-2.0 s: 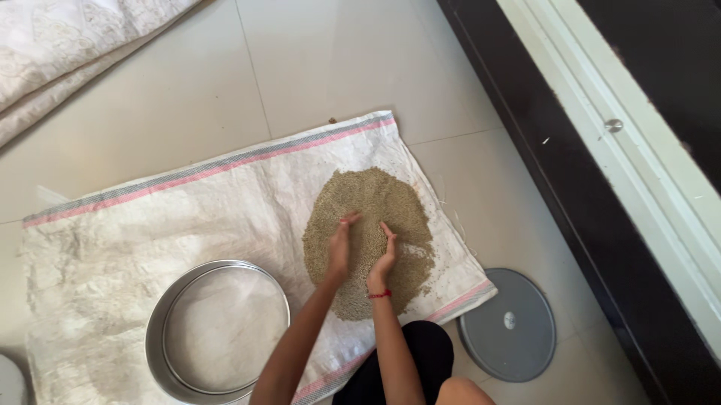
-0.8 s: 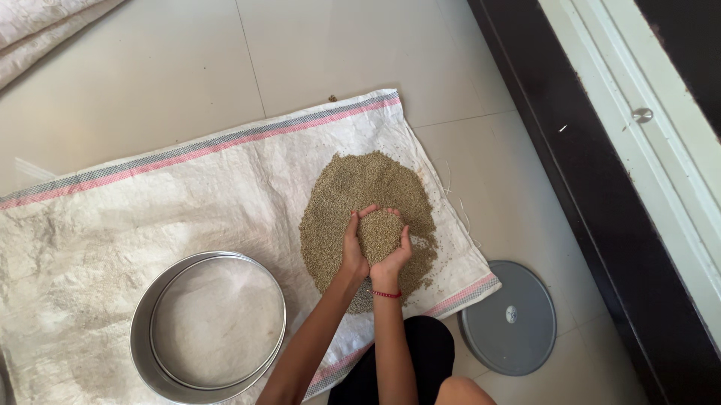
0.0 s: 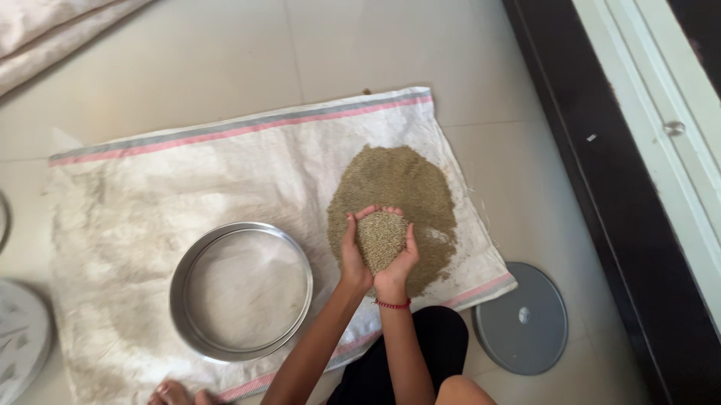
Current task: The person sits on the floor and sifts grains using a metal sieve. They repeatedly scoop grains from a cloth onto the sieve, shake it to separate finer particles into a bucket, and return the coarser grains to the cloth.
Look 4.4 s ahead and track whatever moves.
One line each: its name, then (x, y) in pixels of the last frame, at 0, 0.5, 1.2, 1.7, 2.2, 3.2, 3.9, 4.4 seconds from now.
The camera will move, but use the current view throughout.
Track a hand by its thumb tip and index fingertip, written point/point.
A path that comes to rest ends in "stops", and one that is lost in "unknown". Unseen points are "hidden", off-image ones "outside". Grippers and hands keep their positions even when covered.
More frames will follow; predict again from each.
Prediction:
handful of grains: (381, 239) (245, 300) (228, 303) (228, 306) (235, 304) (233, 312) (249, 345) (249, 345)
left hand: (348, 216)/(373, 210) (236, 271)/(259, 252) (228, 283)/(244, 259) (227, 287)/(243, 260) (238, 282)/(244, 257) (245, 278)/(245, 255) (273, 283)/(268, 256) (209, 292)/(216, 261)
right hand: (412, 225)/(397, 212) (305, 246)/(284, 241) (292, 253)/(272, 249) (294, 253)/(274, 249) (293, 255)/(273, 251) (272, 256)/(258, 254) (277, 256)/(245, 256) (281, 249)/(246, 248)

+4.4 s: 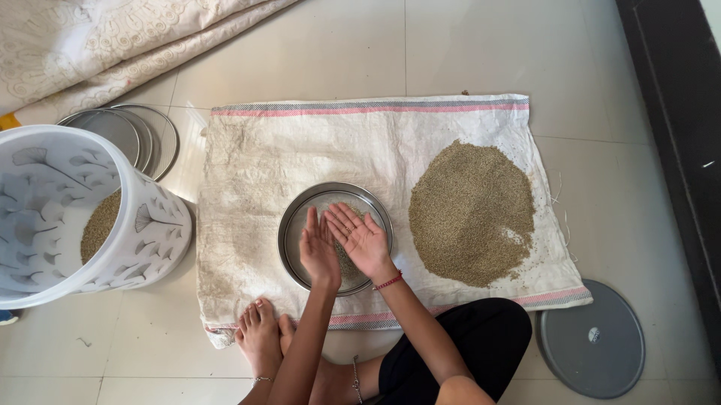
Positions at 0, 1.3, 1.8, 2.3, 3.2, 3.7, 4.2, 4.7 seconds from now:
handful of grains: (347, 259) (347, 259) (347, 259) (347, 259) (347, 259) (347, 259) (326, 265) (327, 247)
left hand: (304, 230)/(312, 209) (323, 223)/(340, 201) (323, 221)/(339, 198) (328, 221)/(350, 197) (329, 199)/(359, 198) (293, 212)/(304, 212) (280, 228)/(281, 230) (281, 242)/(274, 229)
right hand: (368, 210)/(339, 203) (388, 198)/(345, 192) (397, 197)/(370, 185) (360, 217)/(337, 203) (359, 216)/(340, 217) (351, 218)/(331, 220) (375, 229)/(374, 219) (381, 238)/(387, 219)

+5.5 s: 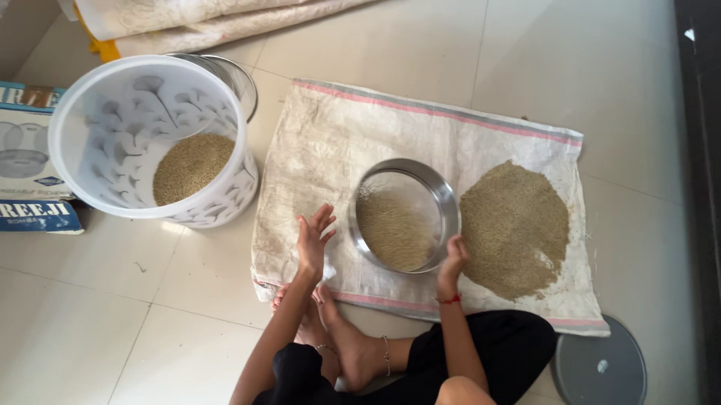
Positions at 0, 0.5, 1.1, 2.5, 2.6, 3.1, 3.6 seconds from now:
round metal sieve: (404, 216) (411, 216) (405, 221) (395, 222) (389, 231) (401, 223) (400, 215)
handful of grains: (393, 231) (410, 221) (404, 230) (408, 225) (401, 234) (405, 227) (403, 227)

